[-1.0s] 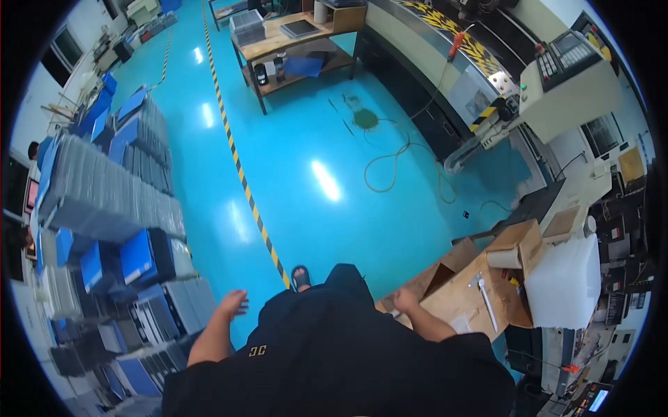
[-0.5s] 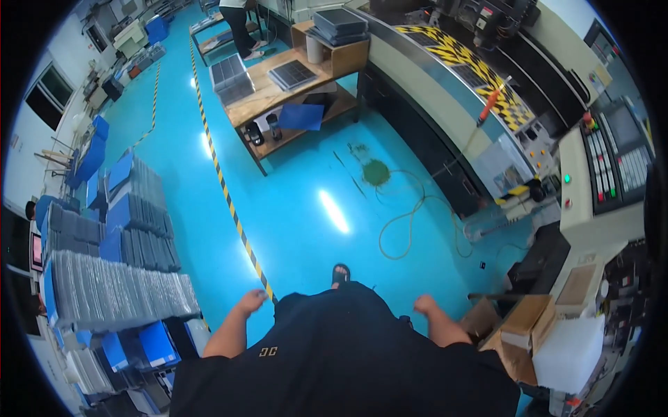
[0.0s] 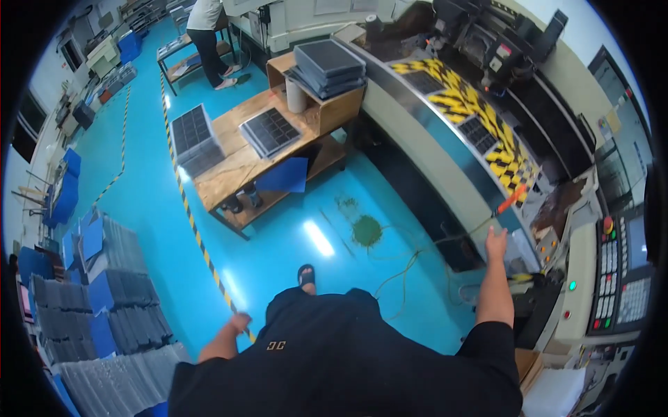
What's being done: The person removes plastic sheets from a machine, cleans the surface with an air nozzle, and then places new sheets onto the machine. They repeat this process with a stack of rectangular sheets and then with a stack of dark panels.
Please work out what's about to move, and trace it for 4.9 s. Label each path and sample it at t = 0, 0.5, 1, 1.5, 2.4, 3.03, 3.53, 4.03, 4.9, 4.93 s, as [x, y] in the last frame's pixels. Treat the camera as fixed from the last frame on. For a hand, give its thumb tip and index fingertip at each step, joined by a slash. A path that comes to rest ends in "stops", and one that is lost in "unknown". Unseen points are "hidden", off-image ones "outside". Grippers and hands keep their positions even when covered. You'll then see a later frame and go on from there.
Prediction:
orange air nozzle gun: [511, 199] [514, 158] [416, 110] [427, 53] [418, 79] [441, 38] [472, 101] [477, 132] [443, 97] [446, 94]
left hand: [249, 327]/[250, 321] [302, 118]/[304, 119] [344, 62]/[346, 60] [344, 54]/[348, 47] unknown
right hand: [491, 226]/[507, 227] [508, 162]/[503, 166] [411, 116]/[420, 120] [429, 62]/[440, 63] [417, 85]/[425, 91] [451, 47]/[455, 45] [474, 107]/[482, 109] [472, 135]/[480, 145] [447, 103]/[454, 109] [447, 100]/[454, 108]

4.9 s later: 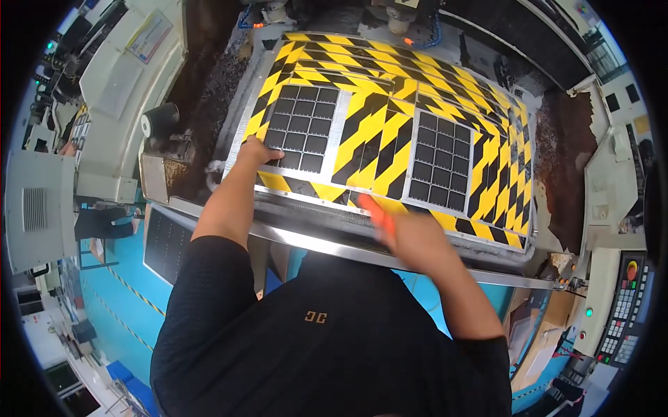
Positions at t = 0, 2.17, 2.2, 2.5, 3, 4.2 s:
orange air nozzle gun: [376, 214] [515, 221] [522, 221] [465, 257] [357, 303] [379, 245]
black grid plastic sheet: [301, 128] hidden hidden [227, 323] [227, 323] hidden
black grid plastic sheet: [441, 162] [447, 161] [451, 160] [375, 162] [187, 332] [215, 322]
left hand: [280, 153]/[251, 140] [421, 171]/[418, 174] [424, 168]/[420, 170] [311, 210]/[312, 199] [198, 358]/[194, 349] [176, 250]/[162, 238]
right hand: [387, 236]/[403, 225] [511, 235]/[512, 236] [512, 235]/[513, 236] [462, 270]/[461, 259] [365, 318]/[368, 307] [372, 272]/[383, 261]

